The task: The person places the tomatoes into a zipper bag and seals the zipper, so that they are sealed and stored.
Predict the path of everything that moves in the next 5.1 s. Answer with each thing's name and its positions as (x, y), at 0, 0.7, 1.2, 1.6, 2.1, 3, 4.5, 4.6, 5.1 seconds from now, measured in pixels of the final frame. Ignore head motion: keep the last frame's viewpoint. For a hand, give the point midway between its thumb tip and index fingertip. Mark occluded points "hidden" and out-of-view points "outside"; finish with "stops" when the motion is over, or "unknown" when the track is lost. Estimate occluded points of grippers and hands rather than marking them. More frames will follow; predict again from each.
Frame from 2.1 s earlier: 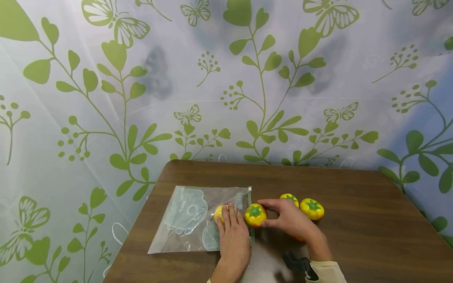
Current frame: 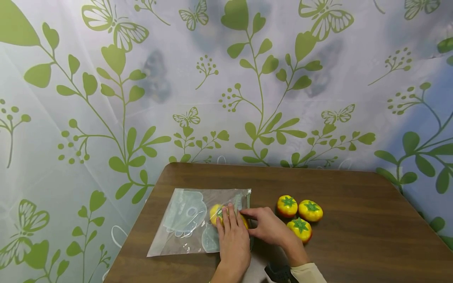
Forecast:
yellow-red tomato: (239, 222) (235, 222) (230, 223) (226, 225) (220, 226) stops
right hand: (243, 223) (244, 222) (241, 222) (238, 222) (236, 224) (261, 216) (332, 217) (335, 218) (342, 218)

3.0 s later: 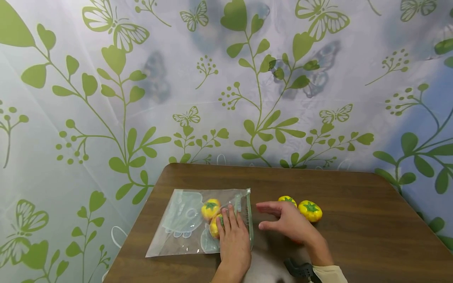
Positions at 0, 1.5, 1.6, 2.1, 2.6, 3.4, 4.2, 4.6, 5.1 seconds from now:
right hand: (261, 216) (331, 217) (334, 218) (342, 217) (337, 216) (325, 212) (319, 212) (320, 211) (324, 211)

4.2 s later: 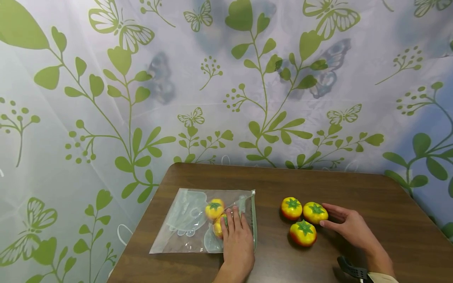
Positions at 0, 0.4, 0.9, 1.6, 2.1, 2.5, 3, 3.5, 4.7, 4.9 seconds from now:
yellow-red tomato: (315, 213) (316, 213) (320, 213) (325, 215) (320, 213) (305, 213) (287, 214) (274, 213) (255, 223) (253, 224)
right hand: (324, 215) (325, 214) (330, 214) (337, 216) (330, 214) (315, 214) (296, 213) (281, 212) (260, 221) (258, 223)

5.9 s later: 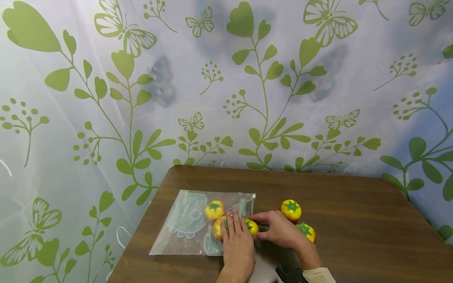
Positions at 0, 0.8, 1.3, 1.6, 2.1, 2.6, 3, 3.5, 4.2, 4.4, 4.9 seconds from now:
yellow-red tomato: (248, 228) (245, 228) (235, 228) stops
right hand: (253, 229) (250, 229) (244, 230) (243, 232) (248, 227) (263, 223) (276, 222) (298, 224) (317, 233) (318, 234) (316, 236)

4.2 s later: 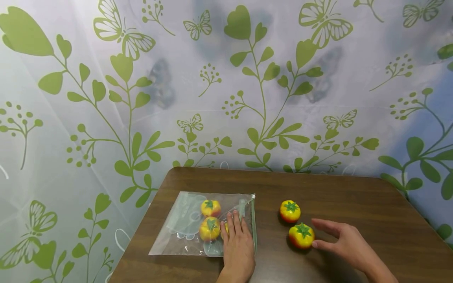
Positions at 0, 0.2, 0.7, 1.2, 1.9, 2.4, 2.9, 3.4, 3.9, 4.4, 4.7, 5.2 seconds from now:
yellow-red tomato: (301, 236) (301, 236) (301, 236) (301, 236) (302, 236) (302, 235) (297, 232) (280, 229) (266, 228) (256, 230) stops
right hand: (316, 233) (316, 234) (314, 236) (312, 237) (312, 237) (312, 237) (306, 232) (289, 228) (273, 227) (264, 229) stops

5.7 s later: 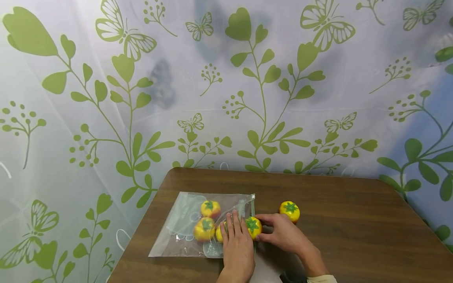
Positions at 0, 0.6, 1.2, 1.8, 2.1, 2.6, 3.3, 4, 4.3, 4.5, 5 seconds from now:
yellow-red tomato: (252, 228) (246, 227) (236, 228) (231, 228) stops
right hand: (257, 229) (251, 227) (245, 228) (243, 229) (244, 228) (254, 228) (278, 227) (305, 226) (311, 223) (313, 223) (310, 219)

